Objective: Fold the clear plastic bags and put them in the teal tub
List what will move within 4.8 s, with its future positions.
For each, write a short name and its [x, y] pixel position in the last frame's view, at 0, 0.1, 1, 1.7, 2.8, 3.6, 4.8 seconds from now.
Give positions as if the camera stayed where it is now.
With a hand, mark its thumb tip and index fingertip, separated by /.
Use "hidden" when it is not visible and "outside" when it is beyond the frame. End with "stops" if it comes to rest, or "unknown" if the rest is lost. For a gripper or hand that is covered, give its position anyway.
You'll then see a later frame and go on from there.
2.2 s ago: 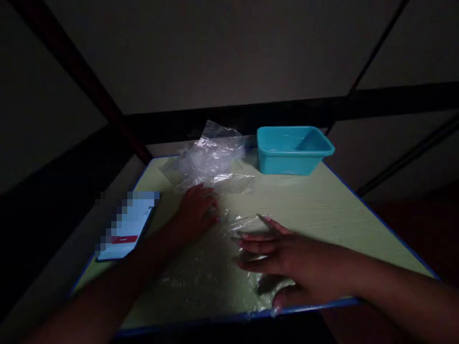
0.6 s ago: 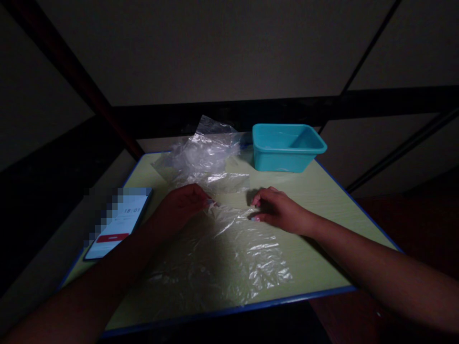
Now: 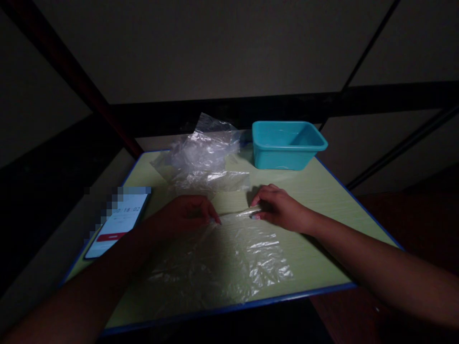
clear plastic bag: [217, 259] [217, 260] [219, 259] [221, 259] [226, 257] [228, 257] [232, 265]
left hand: [213, 221]/[204, 223] [212, 227]/[204, 228] [216, 221]/[211, 216] [223, 242]/[205, 225] [217, 209]/[203, 228] [230, 234]/[232, 216] [237, 263]/[246, 223]
right hand: [255, 215]/[253, 207] [255, 215]/[254, 211] [259, 209]/[260, 209] [255, 217]/[255, 191] [263, 215]/[256, 184] [263, 214]/[256, 185] [258, 246]/[239, 212]

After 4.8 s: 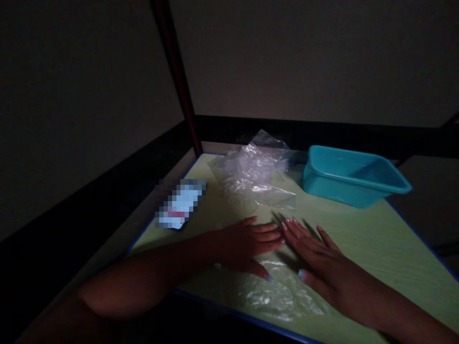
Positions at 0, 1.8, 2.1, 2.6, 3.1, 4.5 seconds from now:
clear plastic bag: [265, 279] hidden [255, 264] [272, 266] [270, 259] [270, 256]
left hand: [271, 279]/[285, 243] [196, 176]/[194, 177] [199, 158]/[199, 162] [297, 270]/[285, 226] [283, 262]/[280, 227] [277, 249]/[276, 219]

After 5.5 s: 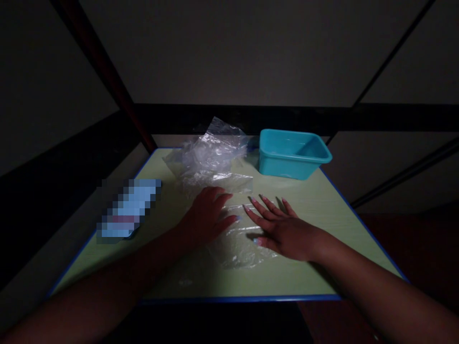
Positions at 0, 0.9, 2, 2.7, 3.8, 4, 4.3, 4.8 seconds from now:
left hand: [235, 216]/[232, 197] [209, 198]/[203, 197] [213, 189]/[211, 190] [215, 190]/[205, 188] [232, 240]/[228, 211] [222, 246]/[223, 219] [202, 291]/[215, 264] [186, 300]/[202, 275]

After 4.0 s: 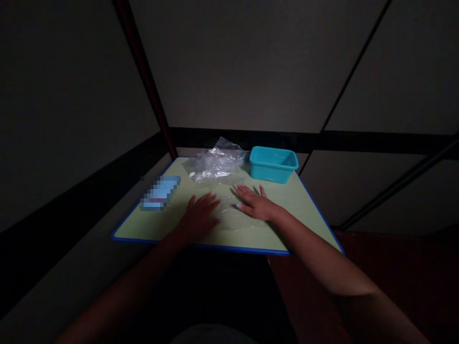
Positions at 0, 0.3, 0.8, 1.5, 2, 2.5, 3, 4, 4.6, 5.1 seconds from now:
left hand: [218, 219]/[221, 203] [202, 245]/[212, 231] [191, 250]/[203, 236] [192, 251]/[202, 230] [184, 247]/[195, 235] [184, 247]/[195, 234] [188, 247]/[197, 239] [192, 223]/[202, 217] [199, 209]/[200, 210] [200, 204]/[199, 206]
right hand: [237, 207]/[232, 188] [249, 226]/[242, 202] [270, 246]/[260, 233] [268, 244]/[258, 227] [269, 244]/[258, 227] [267, 246]/[257, 229] [268, 246]/[259, 232] [256, 247]/[249, 232] [252, 230]/[247, 217] [259, 224]/[256, 224]

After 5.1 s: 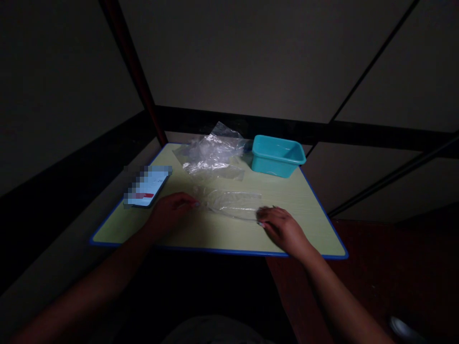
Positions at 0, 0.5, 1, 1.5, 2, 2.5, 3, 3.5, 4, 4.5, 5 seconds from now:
clear plastic bag: [227, 204] [229, 200] [227, 198] [230, 201] [229, 199] [229, 200] [225, 199] [221, 199] [219, 198] stops
left hand: [197, 203]/[196, 204] [199, 196]/[196, 199] [197, 189]/[196, 192] [202, 189]/[200, 192] [200, 187]/[200, 188] [201, 188]/[200, 189] [201, 188]/[201, 190] [201, 214]/[197, 204] [191, 202]/[190, 205] [189, 205]/[187, 205] [179, 195]/[178, 200]
right hand: [262, 224]/[258, 223] [262, 209]/[261, 213] [259, 198]/[259, 202] [257, 197]/[255, 197] [258, 194]/[256, 194] [260, 192]/[256, 188] [246, 212]/[239, 193] stops

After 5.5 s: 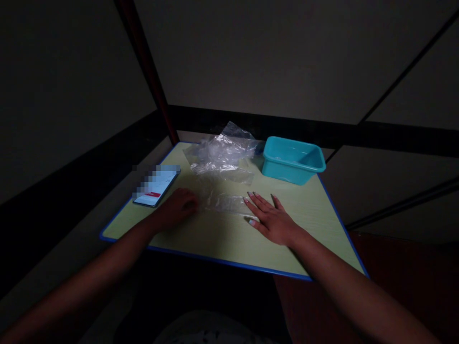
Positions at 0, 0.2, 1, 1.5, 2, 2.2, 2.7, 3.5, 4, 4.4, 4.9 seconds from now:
clear plastic bag: [225, 204] [225, 204] [226, 203] [225, 202] [225, 202] [224, 202] [226, 203] [236, 199] [229, 201] stops
left hand: [198, 208]/[196, 208] [197, 205]/[194, 207] [207, 195]/[202, 193] [205, 191]/[203, 193] [204, 188]/[202, 190] [204, 186]/[201, 189] [249, 230]/[247, 202] [242, 211]/[240, 187] [248, 216]/[245, 196] [219, 205]/[220, 189] [277, 231]/[269, 203]

